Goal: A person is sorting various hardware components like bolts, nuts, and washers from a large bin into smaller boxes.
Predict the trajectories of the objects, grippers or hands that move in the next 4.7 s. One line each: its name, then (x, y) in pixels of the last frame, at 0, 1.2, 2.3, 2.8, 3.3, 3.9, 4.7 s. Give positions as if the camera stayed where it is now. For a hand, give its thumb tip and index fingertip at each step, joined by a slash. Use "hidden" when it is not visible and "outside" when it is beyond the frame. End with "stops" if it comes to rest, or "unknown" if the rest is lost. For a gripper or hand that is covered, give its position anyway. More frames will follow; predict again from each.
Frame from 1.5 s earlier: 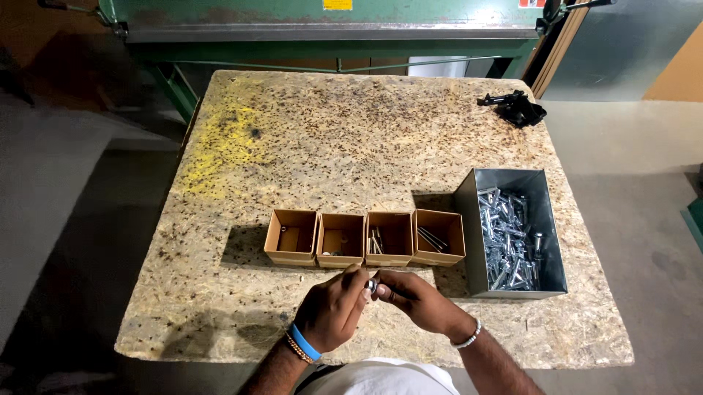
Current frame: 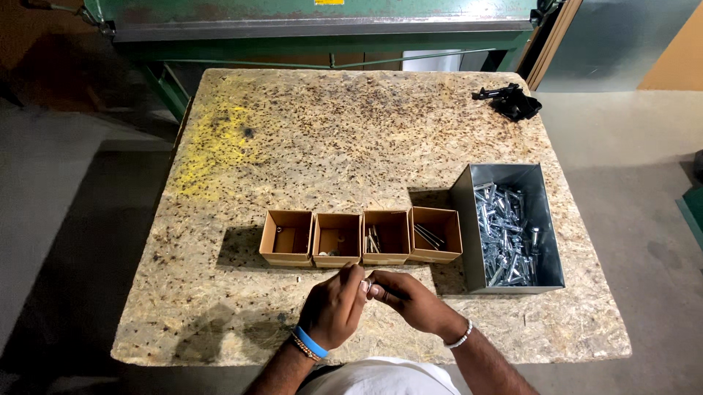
metal bolt: (379, 287) (378, 270) hidden hidden hidden hidden hidden
metal bolt: hidden hidden hidden hidden hidden (485, 244) (386, 281)
left hand: (363, 288)/(363, 283) (357, 254)/(356, 247) (371, 239)/(384, 229) (356, 262)/(363, 256) (361, 277)/(368, 271) (368, 275)/(373, 267) (369, 277)/(367, 279)
right hand: (369, 291)/(374, 300) (374, 277)/(366, 267) (438, 239)/(434, 232) (500, 247)/(498, 243) (489, 266)/(499, 266) (477, 254)/(475, 230) (382, 285)/(391, 301)

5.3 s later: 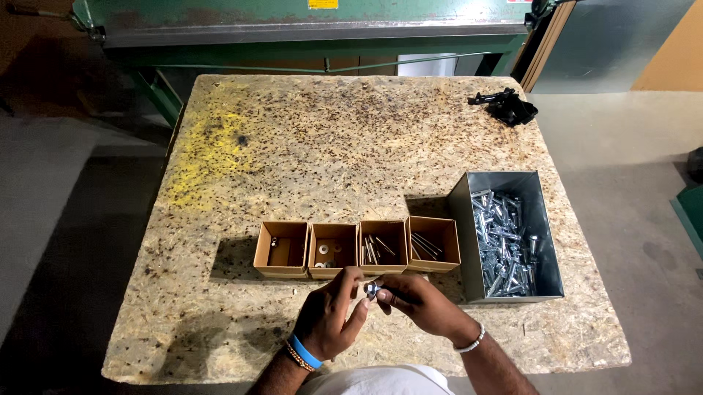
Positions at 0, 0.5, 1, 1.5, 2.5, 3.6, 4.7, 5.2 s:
metal bolt: (383, 292) (381, 290) (377, 292) (376, 278) (387, 282) hidden hidden hidden
metal bolt: hidden hidden hidden hidden hidden hidden (516, 265) (406, 292)
metal washer: (373, 291) (367, 290) (360, 289) (364, 275) hidden hidden hidden hidden
left hand: (367, 301)/(365, 283) (365, 288)/(360, 291) (354, 274)/(348, 298) (297, 250)/(288, 234) (386, 283)/(386, 274) (372, 260)/(375, 260) (396, 281)/(399, 282) (395, 291)/(402, 282)
right hand: (376, 294)/(387, 309) (369, 295)/(373, 305) (364, 293)/(371, 304) (367, 280)/(367, 291) (386, 292)/(375, 277) (511, 262)/(507, 248) (503, 271)/(513, 258) (404, 302)/(390, 289)

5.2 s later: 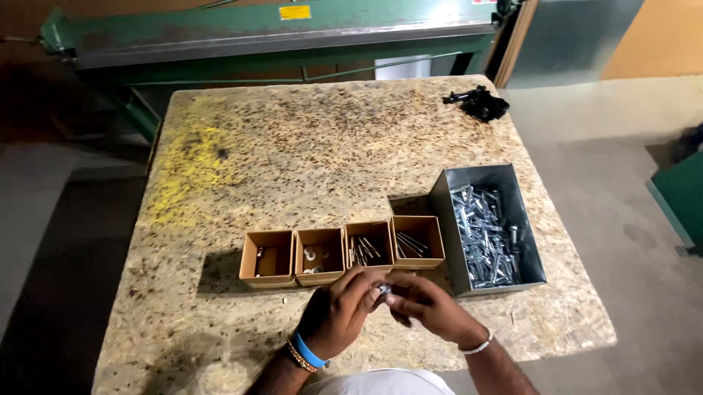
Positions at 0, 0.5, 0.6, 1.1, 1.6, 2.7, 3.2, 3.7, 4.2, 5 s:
metal bolt: (388, 291) (365, 299) (366, 297) (371, 297) (366, 292) (378, 293) (376, 288) (360, 286) (357, 270) (340, 260)
left hand: (376, 290)/(383, 281) (351, 293)/(341, 307) (352, 305)/(351, 292) (355, 296)/(345, 307) (356, 300)/(352, 281) (368, 289)/(364, 283) (364, 284)/(373, 291) (357, 263)/(344, 293) (344, 259)/(344, 266) (346, 261)/(346, 256)
right hand: (388, 301)/(374, 289) (360, 306)/(361, 316) (361, 304)/(360, 309) (356, 306)/(364, 313) (361, 297)/(369, 307) (367, 297)/(375, 305) (365, 290)/(369, 300) (349, 287)/(343, 291) (341, 271)/(344, 278) (338, 273)/(334, 263)

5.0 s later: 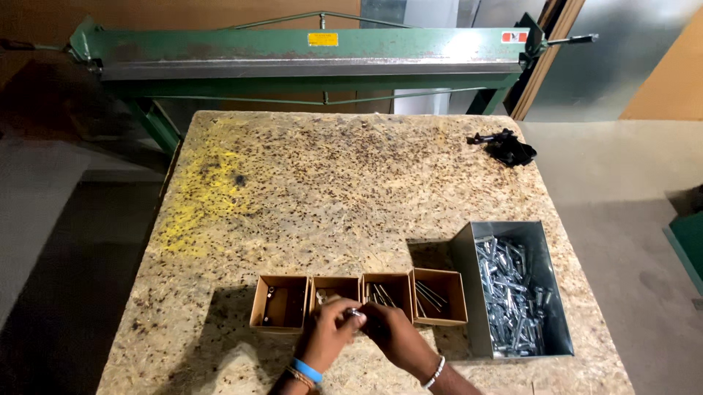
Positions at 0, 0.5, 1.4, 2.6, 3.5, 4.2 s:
metal bolt: (358, 315) (389, 287) (426, 290) hidden hidden hidden
metal bolt: hidden hidden hidden hidden (501, 267) (385, 335)
silver metal sleeve: hidden (384, 284) (383, 305) hidden hidden hidden
left hand: (364, 316)/(363, 308) (328, 296)/(330, 295) (375, 303)/(378, 290) (309, 295)/(311, 290) (331, 303)/(329, 291) (374, 336)/(376, 332)
right hand: (355, 330)/(352, 318) (383, 296)/(381, 282) (423, 293)/(422, 283) (503, 299)/(502, 296) (516, 271)/(510, 271) (383, 341)/(383, 353)

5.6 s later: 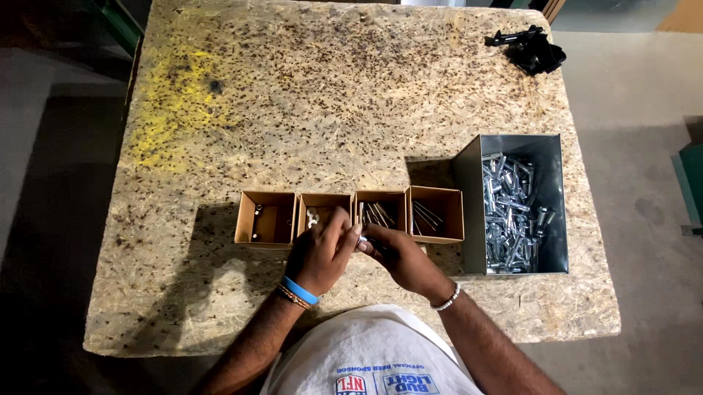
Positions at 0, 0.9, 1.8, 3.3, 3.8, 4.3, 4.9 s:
metal bolt: (370, 242) (351, 226) (420, 207) hidden hidden hidden hidden
metal bolt: hidden hidden hidden (506, 197) (377, 236) (367, 221) (373, 221)
small hex nut: hidden hidden hidden hidden (371, 236) (357, 220) hidden
left hand: (358, 225)/(347, 238) (350, 231)/(349, 214) (368, 212)/(368, 201) (346, 226)/(347, 217) (367, 238)/(375, 222) (359, 224)/(360, 214) (365, 219)/(357, 223)
right hand: (358, 245)/(354, 246) (354, 235)/(343, 225) (420, 227)/(419, 210) (503, 200)/(507, 194) (378, 235)/(374, 250) (369, 225)/(364, 236) (372, 224)/(369, 235)

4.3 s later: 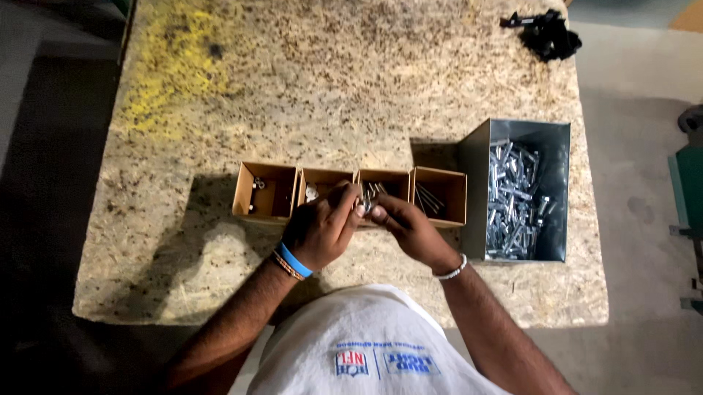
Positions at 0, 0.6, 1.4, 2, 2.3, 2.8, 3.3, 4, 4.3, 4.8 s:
metal bolt: (371, 205) (377, 206) (377, 201) (378, 197) (377, 200) (381, 198) (370, 202) (386, 194) (396, 194) hidden
small hex nut: (361, 203) hidden hidden (369, 196) (349, 190) (320, 181) hidden hidden hidden hidden
left hand: (364, 207)/(364, 197) (369, 203)/(361, 206) (370, 195)/(361, 197) (368, 196)/(375, 191) (373, 192)/(360, 202) (330, 184)/(320, 181) (361, 207)/(362, 185) (319, 196)/(326, 183) (321, 190)/(322, 182) (320, 204)/(322, 198)
right hand: (373, 209)/(367, 220) (376, 209)/(371, 219) (374, 197)/(368, 209) (375, 196)/(370, 206) (375, 200)/(370, 205) (378, 203)/(371, 200) (363, 208)/(359, 193) (390, 202)/(383, 192) (393, 197)/(389, 183) (413, 197)/(407, 189)

